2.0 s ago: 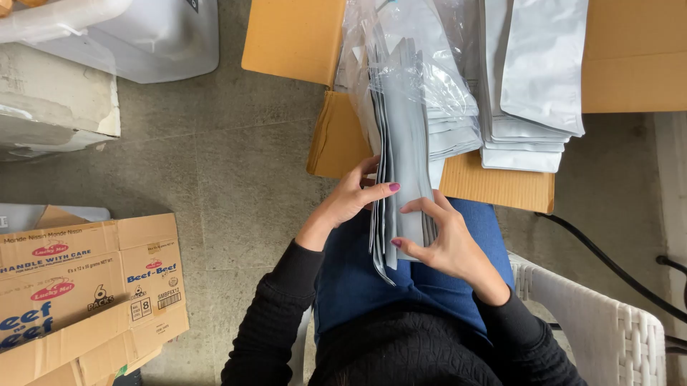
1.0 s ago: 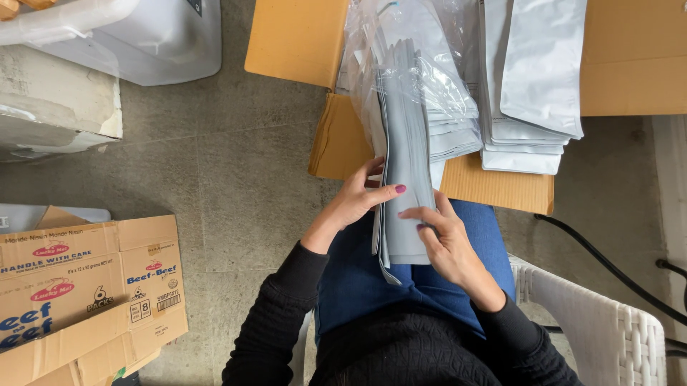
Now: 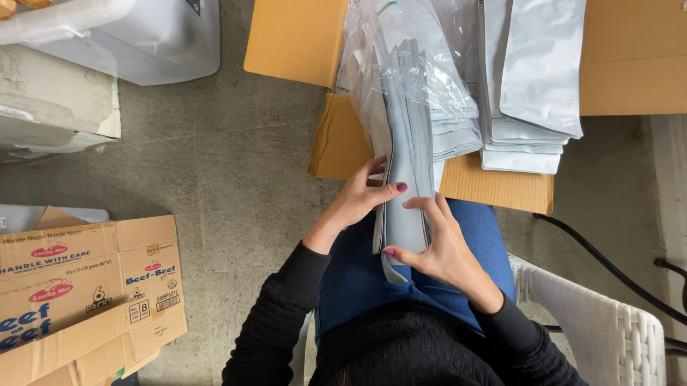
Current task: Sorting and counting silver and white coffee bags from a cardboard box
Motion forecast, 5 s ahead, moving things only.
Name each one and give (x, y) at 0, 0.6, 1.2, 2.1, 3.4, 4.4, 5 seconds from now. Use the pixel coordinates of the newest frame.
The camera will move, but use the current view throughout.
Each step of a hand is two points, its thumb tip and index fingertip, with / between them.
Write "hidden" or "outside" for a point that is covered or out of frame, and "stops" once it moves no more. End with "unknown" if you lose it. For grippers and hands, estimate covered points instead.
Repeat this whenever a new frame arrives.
bundle of silver zipper coffee bags: (407, 161) (411, 165) (512, 240) (540, 68) (558, 29) stops
thick stack of silver coffee bags: (454, 120) (454, 120) (454, 120) (454, 120) (438, 74) (398, 95) (417, 149)
clear plastic wrapper: (408, 56) (408, 56) (408, 56) (408, 56) (428, 26) (425, 15) (408, 41)
left hand: (409, 186)/(385, 158) (396, 184)/(380, 156) (350, 173)/(367, 146) (401, 116)/(403, 103) (427, 67)/(391, 73) (380, 91)/(367, 84) (398, 139)/(378, 123)
right hand: (390, 252)/(405, 207) (409, 173)/(430, 158) (506, 200)/(489, 187) (552, 77)/(569, 76) (438, 73)/(464, 66) (451, 69)/(451, 70) (439, 123)/(441, 120)

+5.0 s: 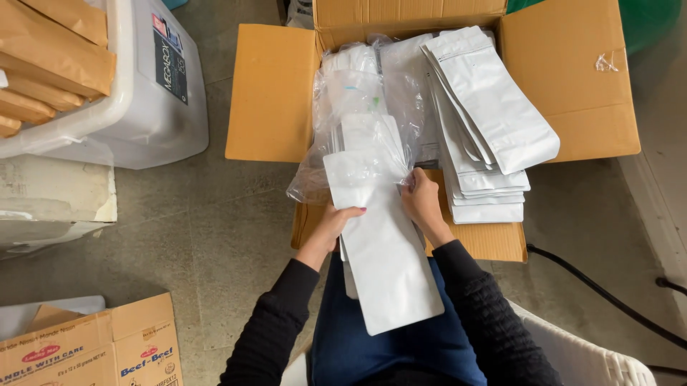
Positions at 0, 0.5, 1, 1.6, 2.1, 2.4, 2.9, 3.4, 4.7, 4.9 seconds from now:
thick stack of silver coffee bags: (380, 231) (331, 293) (364, 277) (399, 293) (383, 272) (380, 260) (372, 251) (372, 237) (366, 238) (366, 238)
clear plastic wrapper: (360, 134) (374, 137) (380, 149) stops
left hand: (369, 212)/(351, 196) (333, 260)/(335, 242) (342, 286)/(344, 263) (391, 263)/(381, 255) (372, 245)/(361, 241) (377, 220)/(362, 210) (396, 249)/(360, 214) (391, 242)/(343, 193) (381, 249)/(338, 200) (385, 247)/(340, 197)
right hand: (408, 187)/(409, 183) (426, 132)/(432, 127) (457, 215)/(427, 226) (406, 276)/(409, 248) (380, 260)/(391, 229) (368, 262)/(382, 219) (376, 252)/(377, 220) (396, 266)/(390, 232) (390, 284)/(392, 242) (397, 280)/(393, 246)

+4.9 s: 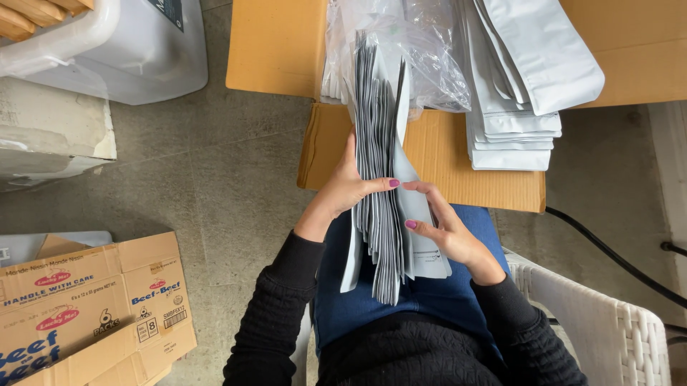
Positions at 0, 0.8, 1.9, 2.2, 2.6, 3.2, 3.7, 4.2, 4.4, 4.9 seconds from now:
left hand: (399, 185)/(352, 131) (403, 185)/(358, 124) (400, 186)/(355, 127) (403, 184)/(356, 126) (404, 183)/(357, 125) (406, 183)/(358, 123) (406, 197)/(360, 133) stops
right hand: (408, 222)/(406, 187) (407, 224)/(405, 209) (422, 222)/(412, 210) (400, 239)/(402, 213) (410, 233)/(405, 211) (399, 251)/(402, 217) (408, 249)/(411, 212) (410, 244)/(415, 212) (421, 237)/(419, 212) (418, 235)/(417, 210)

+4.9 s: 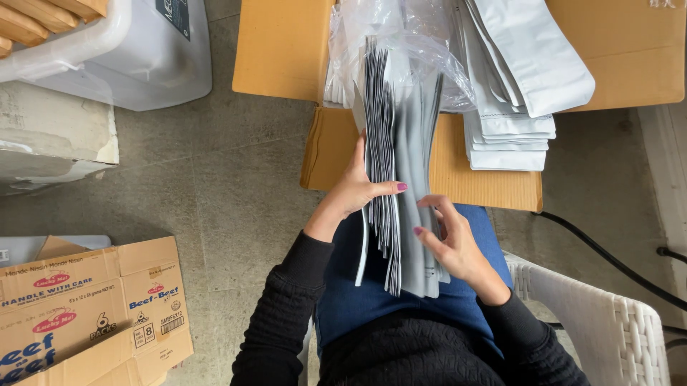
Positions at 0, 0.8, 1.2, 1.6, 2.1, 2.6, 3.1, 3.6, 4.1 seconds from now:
thick stack of silver coffee bags: (393, 172) (392, 173) (390, 172) (390, 171) (389, 172) (389, 173) (388, 174) (388, 173) (379, 170)
right hand: (419, 229)/(417, 206) (416, 233)/(412, 209) (406, 226)/(412, 217) (402, 222)/(414, 215) (404, 222)/(414, 213) (432, 220)/(422, 211) (405, 226)/(411, 211) (418, 225)/(414, 209) (426, 213)/(439, 169)

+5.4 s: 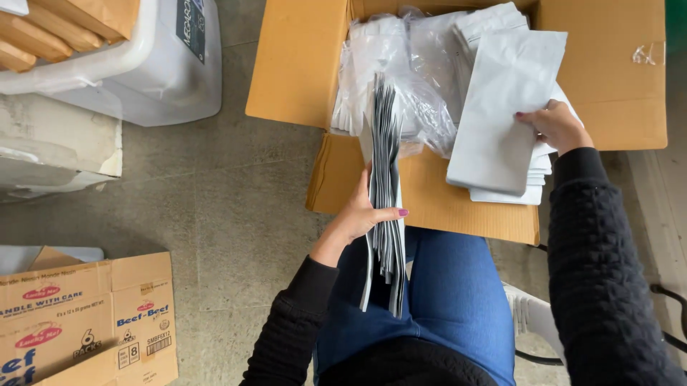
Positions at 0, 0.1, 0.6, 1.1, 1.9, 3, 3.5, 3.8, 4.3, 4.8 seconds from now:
small batch of silver-white coffee bags: (507, 113) (505, 109) (509, 105) (517, 107) (511, 102) (523, 99) stops
right hand: (517, 114)/(528, 109) (515, 113)/(535, 107) (532, 112)/(546, 86) (551, 118)/(549, 96) (467, 118)/(497, 86) (460, 124)/(485, 86) (459, 127)/(472, 96) (472, 94)/(503, 45) (480, 101)/(510, 59) (476, 118)/(513, 100)

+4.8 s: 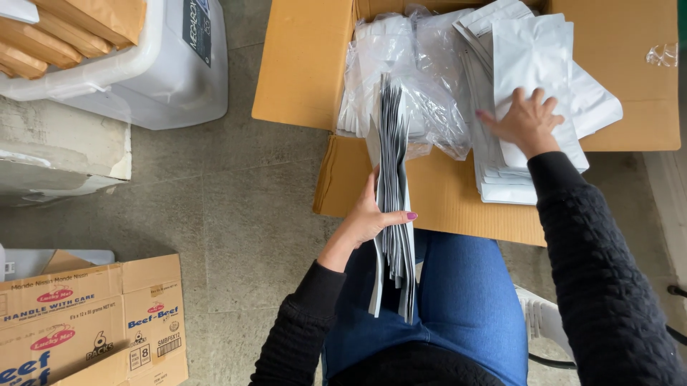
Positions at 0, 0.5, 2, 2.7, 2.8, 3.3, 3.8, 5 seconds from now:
bundle of silver zipper coffee bags: (594, 99) (594, 99) (594, 99) (536, 46) (540, 44) outside (386, 11) (392, 26)
thick stack of silver coffee bags: (392, 196) (392, 194) (393, 178) (402, 175) (405, 174) (405, 174) (403, 167) (406, 189)
small batch of silver-white coffee bags: (535, 94) (532, 86) (371, 4) stops
wide pile of silver-white coffee bags: (505, 182) (505, 182) (505, 182) (505, 182) (505, 182) (505, 182) (505, 182) (558, 105)
left hand: (415, 217)/(380, 163) (414, 213)/(384, 162) (407, 180)/(385, 147) (403, 197)/(388, 155) (405, 196)/(391, 154) (405, 196)/(390, 154) (403, 190)/(380, 153) (405, 197)/(392, 158)
right hand: (483, 115)/(522, 96) (519, 109)/(568, 107) (363, 37)/(370, 36) (494, 99)/(525, 57) (511, 90)/(526, 61) (536, 5)/(530, 3) (385, 56)/(380, 49) (567, 97)/(575, 91)

